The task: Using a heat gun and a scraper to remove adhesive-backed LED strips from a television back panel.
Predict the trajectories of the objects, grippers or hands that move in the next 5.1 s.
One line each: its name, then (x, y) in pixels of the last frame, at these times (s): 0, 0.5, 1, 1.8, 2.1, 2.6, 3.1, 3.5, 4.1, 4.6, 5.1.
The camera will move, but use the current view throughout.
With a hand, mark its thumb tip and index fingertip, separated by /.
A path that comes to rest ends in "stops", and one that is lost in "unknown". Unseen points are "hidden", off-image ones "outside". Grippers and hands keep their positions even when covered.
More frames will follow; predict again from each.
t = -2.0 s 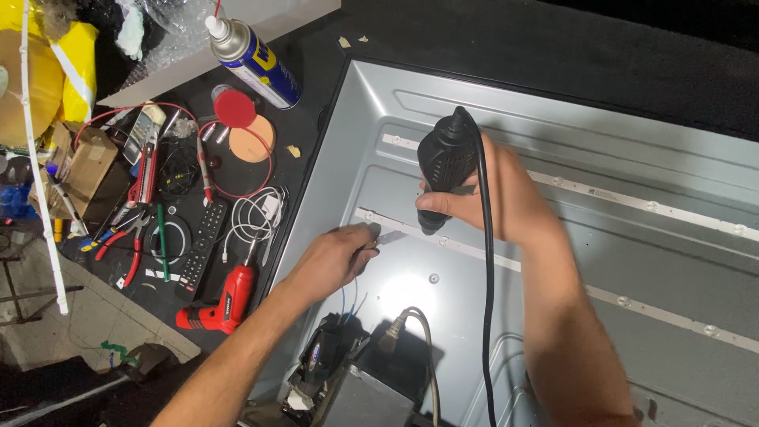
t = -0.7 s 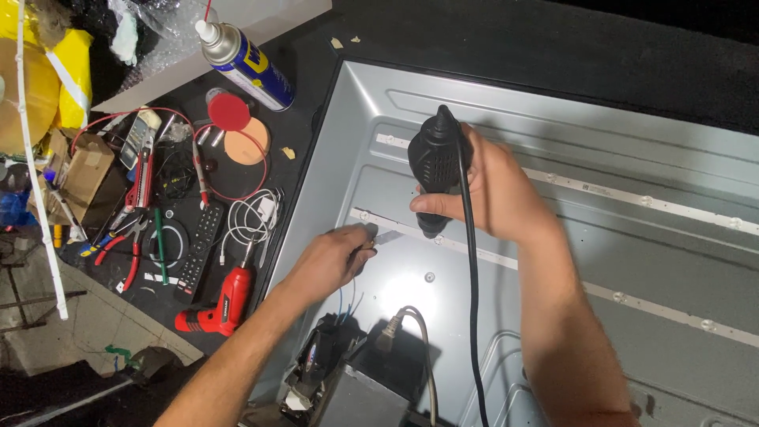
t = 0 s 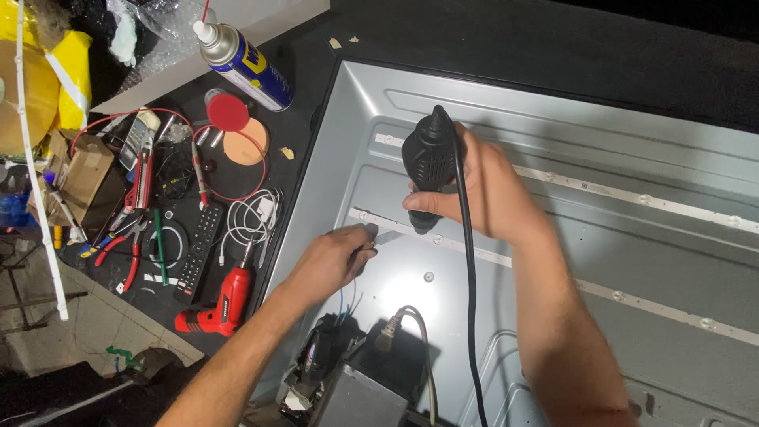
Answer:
right hand: (402, 205)/(421, 150) (393, 204)/(425, 142) (396, 204)/(426, 143) (396, 206)/(425, 146) (397, 203)/(425, 146) (398, 204)/(425, 145) (401, 203)/(425, 144) (400, 202)/(423, 143) (397, 202)/(424, 139) (394, 202)/(428, 135) (397, 201)/(429, 137)

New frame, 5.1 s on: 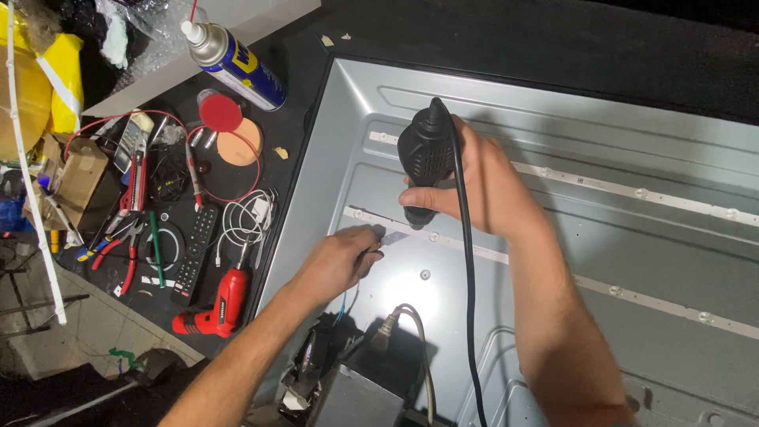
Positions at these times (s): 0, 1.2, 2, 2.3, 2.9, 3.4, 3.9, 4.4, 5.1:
black corded heat gun: (425, 155) (427, 154) (441, 156) (448, 162) (481, 150) (567, 218) (577, 276) (565, 274) (529, 272)
metal scraper blade: (384, 241) (394, 242) (402, 244) (403, 243) (398, 245) (410, 241) stops
left hand: (383, 252)/(372, 255) (389, 253)/(380, 257) (397, 255)/(388, 259) (395, 253)/(388, 257) (391, 256)/(377, 240) (403, 253)/(388, 248) (400, 249)/(382, 244) stops
right hand: (391, 201)/(422, 135) (391, 200)/(422, 136) (417, 204)/(429, 144) (426, 214)/(434, 162) (445, 198)/(470, 149) (496, 228)/(527, 200) (521, 272)/(556, 254) (510, 269)/(552, 250) (487, 268)/(528, 251)

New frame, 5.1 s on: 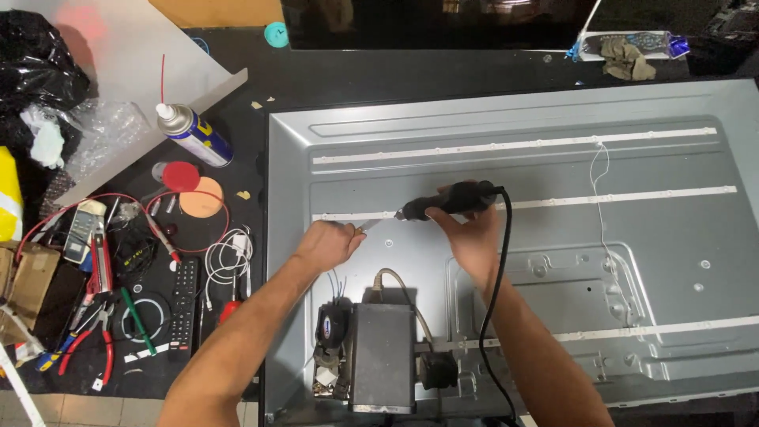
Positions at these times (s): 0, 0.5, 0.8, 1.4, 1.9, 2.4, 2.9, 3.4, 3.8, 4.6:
black corded heat gun: (449, 202) (447, 193) (440, 193) (440, 189) (454, 189) (469, 186) (480, 186) (463, 186) (444, 185) (429, 185)
right hand: (425, 210)/(444, 190) (419, 205)/(438, 185) (414, 203)/(432, 184) (414, 202)/(431, 183) (429, 200)/(448, 182) (439, 197)/(464, 178) (453, 195)/(479, 176) (435, 196)/(462, 178) (417, 196)/(441, 176) (402, 196)/(420, 179)

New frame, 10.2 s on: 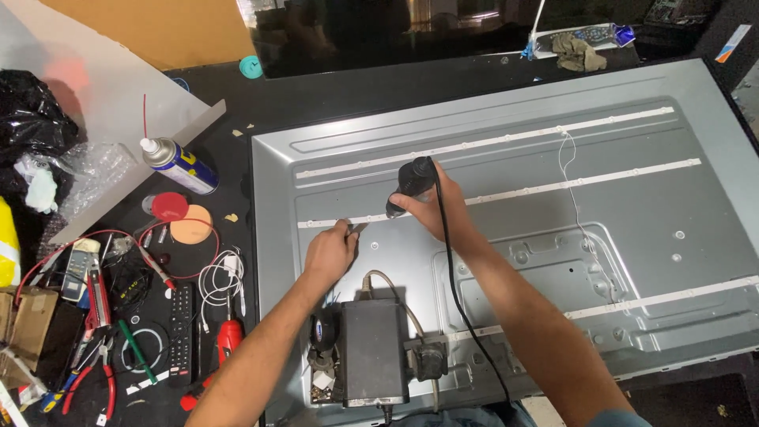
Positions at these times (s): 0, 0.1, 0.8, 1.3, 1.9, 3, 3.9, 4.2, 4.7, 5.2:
black corded heat gun: (412, 183) (412, 182) (414, 182) (414, 183) (413, 182) (416, 181) (422, 179) (424, 179) stops
metal scraper blade: (356, 229) (356, 228) (362, 228) (364, 228) (366, 226) (366, 225) (375, 224) (375, 223) (382, 223) (382, 222)
left hand: (354, 234)/(348, 238) (354, 235)/(347, 239) (357, 237)/(352, 237) (359, 236)/(354, 239) (360, 232)/(356, 236) (360, 230)/(358, 228) (368, 231)/(365, 233) (367, 231)/(364, 230) (375, 233)/(370, 234) (374, 233)/(370, 234)
right hand: (387, 197)/(412, 178) (388, 197)/(414, 177) (386, 195)/(414, 180) (388, 199)/(414, 182) (388, 197)/(414, 181) (396, 197)/(416, 179) (401, 195)/(423, 178) stops

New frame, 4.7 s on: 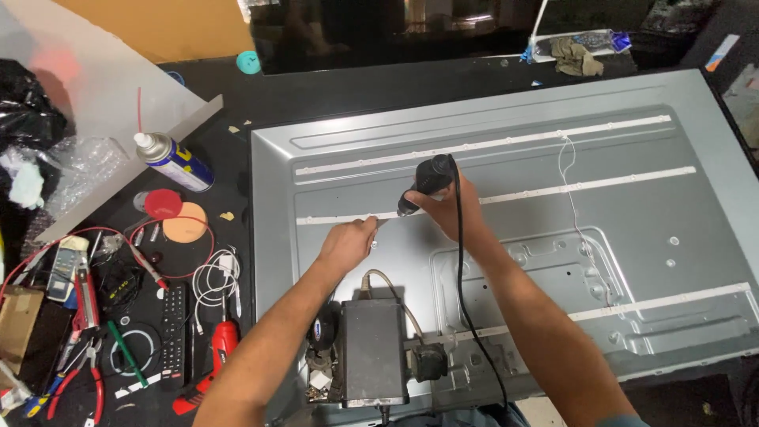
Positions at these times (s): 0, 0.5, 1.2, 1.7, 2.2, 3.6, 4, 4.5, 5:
black corded heat gun: (428, 180) (431, 180) (433, 180) (435, 180) (438, 178) (463, 184) (473, 177) (477, 177) (458, 164)
white LED strip: (496, 198) (497, 199) (496, 198) (497, 198) (499, 198) (515, 197) (544, 196) (540, 195) (539, 189)
left hand: (373, 233)/(369, 234) (372, 233)/(368, 234) (374, 229)/(369, 232) (378, 230)/(375, 231) (377, 227)/(373, 230) (382, 236)/(375, 228) (400, 252)/(390, 252) (387, 232)/(381, 240) (385, 232)/(377, 246)
right hand: (406, 195)/(428, 178) (408, 193)/(429, 179) (406, 193)/(430, 179) (407, 193)/(433, 181) (412, 193)/(436, 178) (434, 194)/(452, 177) (451, 189)/(462, 167) (462, 191)/(465, 170) (445, 175)/(442, 160)

